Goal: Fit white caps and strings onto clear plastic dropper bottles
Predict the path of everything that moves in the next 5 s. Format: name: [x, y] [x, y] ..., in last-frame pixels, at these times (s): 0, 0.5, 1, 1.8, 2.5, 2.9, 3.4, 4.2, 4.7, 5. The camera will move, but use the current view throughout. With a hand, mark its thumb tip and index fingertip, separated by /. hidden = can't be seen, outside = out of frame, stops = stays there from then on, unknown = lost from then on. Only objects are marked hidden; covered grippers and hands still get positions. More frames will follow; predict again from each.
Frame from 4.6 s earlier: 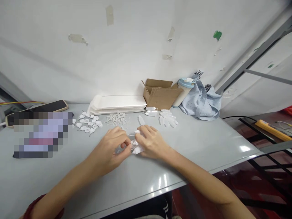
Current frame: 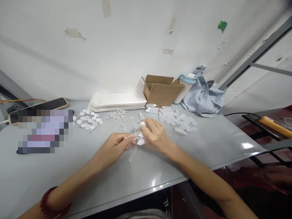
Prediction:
bunch of clear dropper bottles: [140, 137] [139, 138] [138, 138] [142, 131] [136, 142] [136, 145] [137, 139] [138, 136] [139, 132] [139, 132]
bunch of white strings: [133, 149] [130, 141] [129, 145] [135, 140] hidden hidden hidden hidden [133, 140] [131, 136]
left hand: [135, 136]/[130, 148] [136, 138]/[130, 143] [135, 137]/[127, 146] [128, 133]/[123, 146] [132, 140]/[130, 143] [132, 141]/[127, 146] [128, 139]/[126, 143] [131, 135]/[128, 146] [128, 130]/[124, 141] [121, 126]/[118, 136]
right hand: [140, 130]/[142, 133] [140, 130]/[141, 132] [142, 129]/[141, 132] [145, 124]/[145, 123] [139, 135]/[136, 135] [138, 142]/[134, 138] [139, 139]/[136, 132] [138, 133]/[138, 127] [142, 130]/[141, 125] [146, 131]/[143, 126]

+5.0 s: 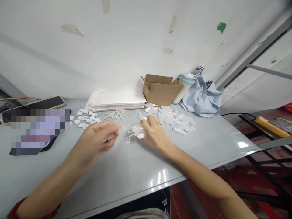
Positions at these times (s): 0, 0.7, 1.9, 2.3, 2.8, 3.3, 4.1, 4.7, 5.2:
bunch of clear dropper bottles: [139, 131] [136, 135] [136, 132] [135, 131] [138, 130] [132, 151] [135, 149] [136, 148] [136, 146]
handful of white caps: hidden hidden hidden hidden [110, 134] [117, 137] [120, 140] [116, 138] [113, 137]
bunch of white strings: [130, 136] hidden hidden hidden [128, 134] [122, 166] [125, 164] [126, 163] [126, 161]
left hand: [120, 126]/[117, 136] [133, 144]/[132, 150] [139, 136]/[136, 149] [135, 141]/[135, 139] [117, 124]/[118, 131] [130, 135]/[128, 134] [129, 130]/[122, 143] [130, 132]/[128, 136] [127, 128]/[122, 138]
right hand: [145, 130]/[142, 126] [141, 137]/[139, 130] [143, 129]/[141, 125] [142, 130]/[139, 125] [143, 133]/[139, 126] [135, 149]/[129, 145] [133, 148]/[133, 144] [136, 147]/[134, 143] [137, 146]/[135, 142]

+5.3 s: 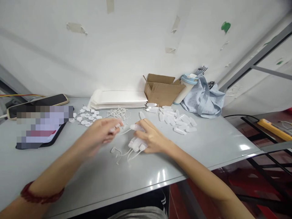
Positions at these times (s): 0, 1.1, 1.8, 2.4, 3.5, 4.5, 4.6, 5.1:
bunch of clear dropper bottles: [137, 143] [137, 138] [144, 136] [147, 134] [166, 111] hidden hidden hidden
small bunch of capped dropper bottles: [152, 108] [152, 108] [152, 108] [152, 108] [152, 108] [153, 112] [151, 112] [136, 117]
handful of white caps: [115, 128] [92, 126] [92, 126] [92, 126] hidden hidden hidden hidden
bunch of white strings: [125, 155] [128, 145] [126, 138] [111, 130] [119, 123] hidden hidden hidden
left hand: [120, 119]/[117, 128] [133, 142]/[133, 117] [122, 138]/[118, 147] [119, 134]/[111, 141] [113, 141]/[111, 141] [152, 115]/[150, 111] [150, 116]/[148, 112] [143, 123]/[139, 126]
right hand: [139, 143]/[136, 139] [141, 138]/[137, 131] [146, 137]/[144, 135] [146, 141]/[141, 136] [165, 114]/[168, 112] [155, 117]/[154, 112] [153, 117]/[152, 113] [152, 114]/[150, 112]

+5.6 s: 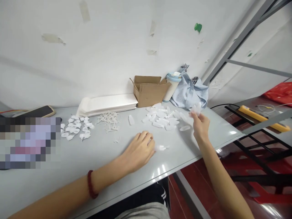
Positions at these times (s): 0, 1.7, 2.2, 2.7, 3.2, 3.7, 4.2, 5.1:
small bunch of capped dropper bottles: hidden [107, 134] [107, 136] [106, 136] [125, 129] [126, 136] [123, 135] [125, 140]
left hand: [153, 149]/[151, 147] [118, 138]/[116, 136] [119, 138]/[117, 137] [117, 136]/[114, 135] [122, 144]/[123, 133] [107, 134]/[106, 142] [110, 142]/[108, 152] [117, 146]/[120, 141]

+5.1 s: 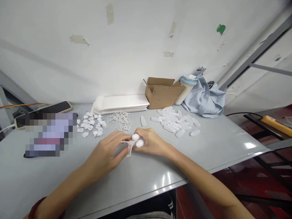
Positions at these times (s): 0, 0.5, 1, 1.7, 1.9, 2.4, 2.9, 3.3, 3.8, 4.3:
small bunch of capped dropper bottles: [138, 141] [135, 148] [134, 148] [139, 136] [135, 142] [134, 144] [134, 145] [133, 144] [133, 142] [134, 141]
left hand: [129, 146]/[133, 142] [132, 143]/[128, 151] [132, 141]/[125, 154] [111, 130]/[113, 134] [123, 139]/[121, 140] [128, 144]/[126, 145] [129, 138]/[124, 149] [131, 140]/[125, 150] [131, 143]/[127, 146] [131, 140]/[126, 143]
right hand: [132, 147]/[136, 141] [135, 137]/[139, 144] [134, 135]/[139, 143] [140, 133]/[140, 134] [139, 139]/[136, 139] [137, 144]/[133, 140] [137, 138]/[135, 139] [139, 139]/[135, 139] [140, 139]/[135, 139] [140, 137]/[136, 137]

